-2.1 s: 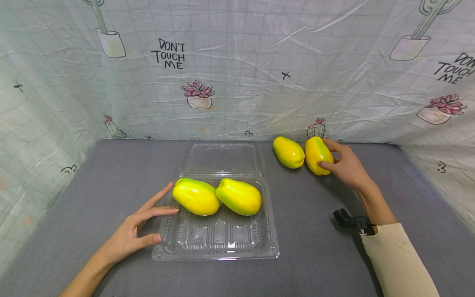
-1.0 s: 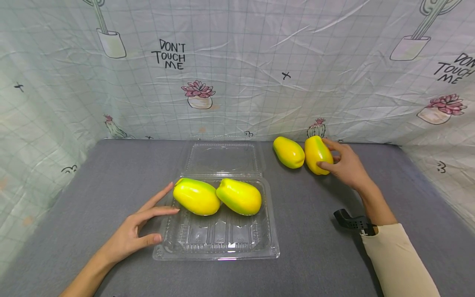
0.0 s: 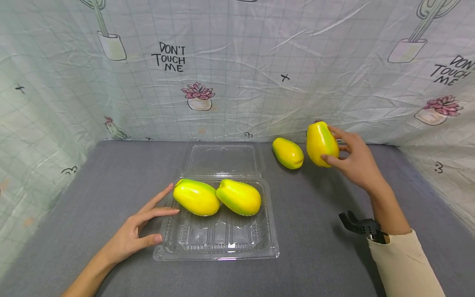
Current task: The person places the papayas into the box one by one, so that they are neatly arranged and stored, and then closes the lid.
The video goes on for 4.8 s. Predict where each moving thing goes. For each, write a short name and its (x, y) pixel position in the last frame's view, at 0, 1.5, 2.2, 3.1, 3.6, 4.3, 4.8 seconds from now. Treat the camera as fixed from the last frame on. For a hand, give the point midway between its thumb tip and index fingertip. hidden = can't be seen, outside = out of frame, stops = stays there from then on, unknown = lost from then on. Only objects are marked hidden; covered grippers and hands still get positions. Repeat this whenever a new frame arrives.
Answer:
yellow-green papaya: (322, 144) (271, 158) (241, 168) (208, 182) (201, 197) (189, 220) (187, 229)
right hand: (322, 141) (275, 159) (244, 169) (210, 184) (202, 198) (190, 224) (188, 234)

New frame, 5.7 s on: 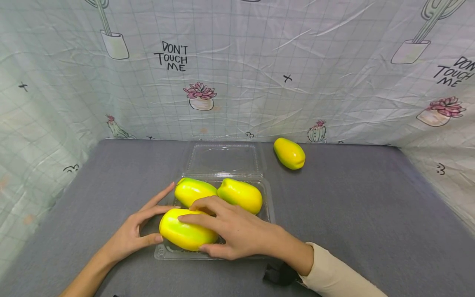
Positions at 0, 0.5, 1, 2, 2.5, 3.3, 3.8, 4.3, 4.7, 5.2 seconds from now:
right hand: (188, 235) (191, 233) (192, 233) (194, 232) (193, 233) (193, 232) (194, 227) (220, 194) (246, 171) (265, 154)

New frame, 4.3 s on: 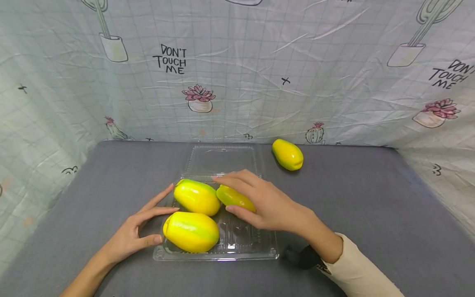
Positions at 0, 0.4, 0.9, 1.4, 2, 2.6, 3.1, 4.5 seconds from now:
right hand: (219, 195) (245, 172) (263, 156) (279, 147) (287, 146) (289, 148) stops

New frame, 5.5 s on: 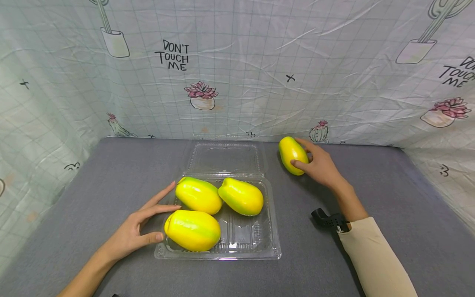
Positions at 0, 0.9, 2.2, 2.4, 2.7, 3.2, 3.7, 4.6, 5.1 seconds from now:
yellow-green papaya: (294, 156) (289, 150) (276, 157) (271, 160) (264, 169) (256, 179) (248, 192) (242, 219) (241, 226)
right hand: (292, 150) (288, 145) (277, 154) (273, 158) (266, 165) (257, 176) (248, 190) (240, 218) (237, 228)

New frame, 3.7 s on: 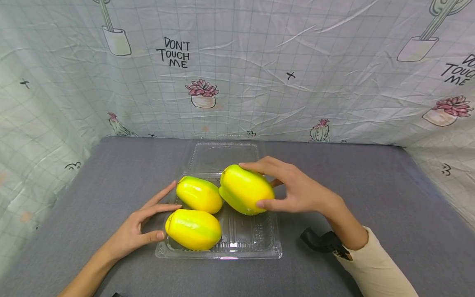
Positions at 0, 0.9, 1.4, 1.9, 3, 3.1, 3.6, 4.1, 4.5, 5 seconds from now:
yellow-green papaya: (247, 188) (240, 215) (240, 224) (241, 225) stops
right hand: (247, 186) (238, 213) (235, 223) (235, 225) (238, 229) (238, 229) (239, 230) (240, 228) (240, 228) (244, 219)

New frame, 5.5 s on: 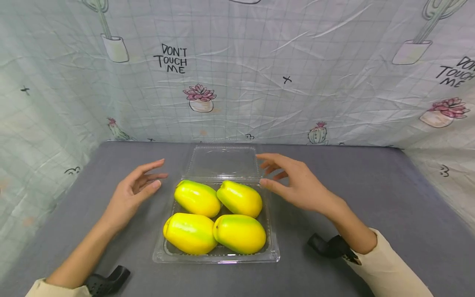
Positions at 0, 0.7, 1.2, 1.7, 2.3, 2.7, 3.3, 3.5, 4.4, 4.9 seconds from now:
clear plastic box with hinged lid: (220, 203) (220, 203) (221, 203) (220, 201) (221, 195) (222, 187) (222, 177) stops
left hand: (158, 175) (173, 157) (179, 153) (180, 151) (178, 144) (177, 139) (172, 135) (170, 135) (167, 135) (166, 139)
right hand: (256, 172) (273, 149) (269, 152) (267, 151) (272, 144) (277, 138) (278, 136) (279, 136) (278, 140) (278, 145)

